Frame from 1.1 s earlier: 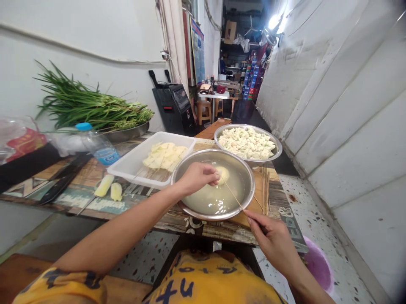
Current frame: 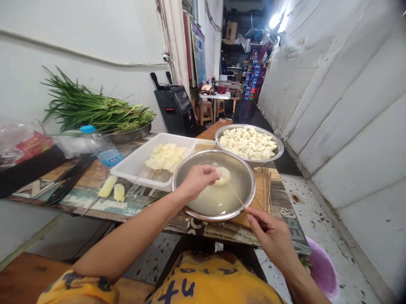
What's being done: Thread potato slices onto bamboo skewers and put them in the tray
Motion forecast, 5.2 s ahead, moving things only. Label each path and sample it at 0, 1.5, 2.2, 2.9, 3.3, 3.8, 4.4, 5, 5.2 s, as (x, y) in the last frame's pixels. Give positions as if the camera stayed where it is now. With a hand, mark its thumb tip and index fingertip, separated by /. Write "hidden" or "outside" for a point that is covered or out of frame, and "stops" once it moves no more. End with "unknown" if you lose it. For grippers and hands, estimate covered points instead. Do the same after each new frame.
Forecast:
bamboo skewer: (237, 196) (239, 195) (242, 193) (242, 178) (241, 179) (236, 179) (242, 198) (240, 192) (239, 191)
thin potato slice: (221, 173) (227, 173) (237, 183) (247, 187) (246, 190) (243, 193) (246, 204) stops
left hand: (223, 174)/(219, 179) (228, 172)/(226, 177) (237, 183)/(234, 189) (220, 189)/(220, 186) (210, 214)/(219, 214) (214, 201)/(219, 197) (214, 177)/(215, 175) (211, 215)/(219, 215) (216, 215)/(222, 218)
right hand: (249, 218)/(243, 210) (253, 219)/(244, 215) (253, 213)/(244, 212) (255, 205)/(248, 204) (256, 210)/(248, 208) (253, 211)/(246, 209) (259, 222)/(253, 222) (259, 221)/(253, 220) (259, 220)/(254, 218)

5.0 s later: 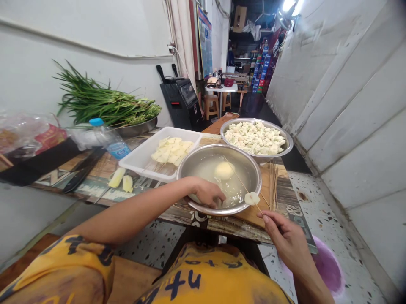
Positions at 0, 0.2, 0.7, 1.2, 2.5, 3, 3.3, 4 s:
thin potato slice: hidden hidden (221, 180) (220, 162) (223, 157) (228, 160) (226, 160) (225, 166)
left hand: (215, 209)/(223, 210) (220, 210)/(226, 213) (223, 178)/(218, 179) (220, 161)/(216, 161) (221, 156)/(217, 158) (224, 162)/(227, 162) (223, 157)/(222, 161) (221, 164)/(221, 168)
right hand: (265, 218)/(258, 217) (265, 218)/(259, 215) (267, 222)/(259, 219) (267, 224)/(259, 221) (261, 217)/(253, 214) (259, 215)/(254, 213) (261, 223)/(253, 212) (265, 226)/(258, 217)

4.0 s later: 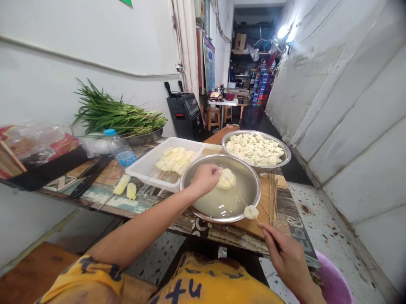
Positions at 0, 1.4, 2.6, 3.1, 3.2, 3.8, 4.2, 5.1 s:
bamboo skewer: (241, 198) (246, 196) (242, 191) (244, 186) (244, 186) (253, 184) (253, 186) (243, 196)
thin potato slice: (251, 212) (255, 210) (248, 204) (249, 195) (249, 195) (257, 193) (258, 195) (251, 207)
thin potato slice: (226, 175) (229, 167) (226, 162) (236, 169) (236, 169) (246, 168) (246, 170) (234, 180)
thin potato slice: hidden hidden hidden hidden hidden hidden (220, 198) (222, 166)
left hand: (222, 173)/(222, 176) (225, 167)/(225, 166) (223, 160)/(223, 158) (233, 168)/(233, 168) (231, 168)/(233, 168) (217, 214)/(231, 212) (221, 200)/(230, 194) (224, 169)/(221, 169)
right hand: (265, 235)/(258, 226) (266, 226)/(259, 223) (256, 221)/(250, 216) (256, 211)/(249, 210) (257, 210)/(250, 210) (265, 212)/(258, 209) (266, 213)/(260, 210) (262, 223)/(257, 221)

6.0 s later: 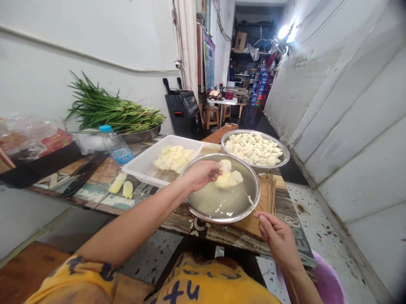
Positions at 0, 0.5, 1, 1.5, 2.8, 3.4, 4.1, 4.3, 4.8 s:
bamboo skewer: (245, 192) (241, 192) (241, 186) (240, 185) (253, 186) (250, 186) (249, 191) (249, 190) (239, 196)
thin potato slice: (236, 177) (233, 176) (234, 170) (241, 186) (251, 185) (249, 186) (248, 191) (248, 190) (239, 197)
thin potato slice: (225, 165) (226, 163) (226, 160) (226, 159) (244, 168) (242, 170) (240, 173) (240, 174) (230, 180)
thin potato slice: hidden hidden hidden hidden hidden (216, 187) (209, 191) (211, 190) (217, 160)
left hand: (222, 165)/(222, 167) (226, 162)/(225, 165) (231, 167)/(231, 170) (239, 187)/(237, 194) (216, 216)/(229, 212) (221, 186)/(225, 182) (211, 189)/(211, 192) (216, 187)/(215, 189) (219, 162)/(215, 163)
right hand: (259, 217)/(253, 215) (256, 217)/(252, 222) (254, 212)/(248, 215) (255, 216)/(252, 221) (266, 212)/(262, 218) (266, 212)/(261, 219) (265, 216)/(260, 223) (264, 216)/(260, 223) (258, 222)/(252, 227)

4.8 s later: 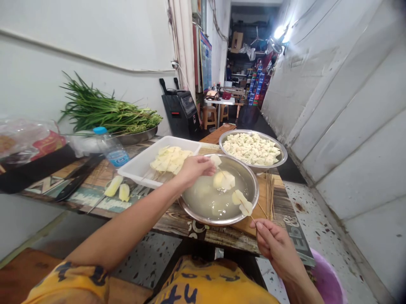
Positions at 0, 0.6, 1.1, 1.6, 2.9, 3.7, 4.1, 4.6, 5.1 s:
right hand: (257, 223)/(251, 228) (257, 221)/(252, 227) (259, 224)/(255, 232) (258, 223)/(253, 230) (259, 223)/(253, 229) (265, 223)/(261, 230) (266, 222)/(261, 228) (267, 224)/(262, 230) (266, 225)/(259, 227)

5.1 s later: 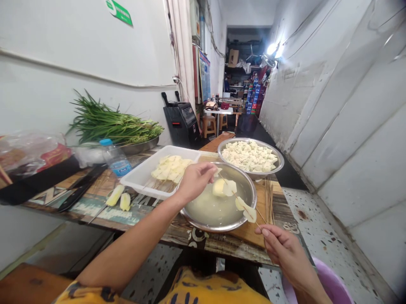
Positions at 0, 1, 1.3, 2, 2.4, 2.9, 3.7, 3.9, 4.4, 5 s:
thin potato slice: (250, 215) (252, 216) (250, 215) (247, 217) (245, 218) (244, 213) (240, 213) (241, 211) (239, 214) (242, 209)
thin potato slice: (240, 203) (242, 206) (240, 206) (238, 207) (237, 208) (236, 204) (234, 200) (234, 199) (232, 202) (235, 198)
thin potato slice: (217, 171) (217, 175) (216, 176) (216, 178) (218, 176) (219, 175) (222, 171) (219, 171) (220, 173) (224, 176)
left hand: (216, 169)/(218, 171) (217, 170)/(217, 173) (218, 171)/(216, 175) (218, 175)/(217, 177) (217, 174)/(217, 177) (218, 168)/(219, 174) (233, 187)/(237, 191) (223, 174)/(226, 175) (221, 170)/(226, 175) (221, 170)/(230, 171)
right hand: (263, 230)/(257, 233) (266, 231)/(259, 235) (264, 228)/(259, 233) (258, 227)/(253, 234) (257, 230)/(253, 237) (256, 227)/(252, 234) (250, 226)/(247, 235) (251, 224)/(247, 232) (249, 227)/(246, 236) (254, 223)/(250, 230)

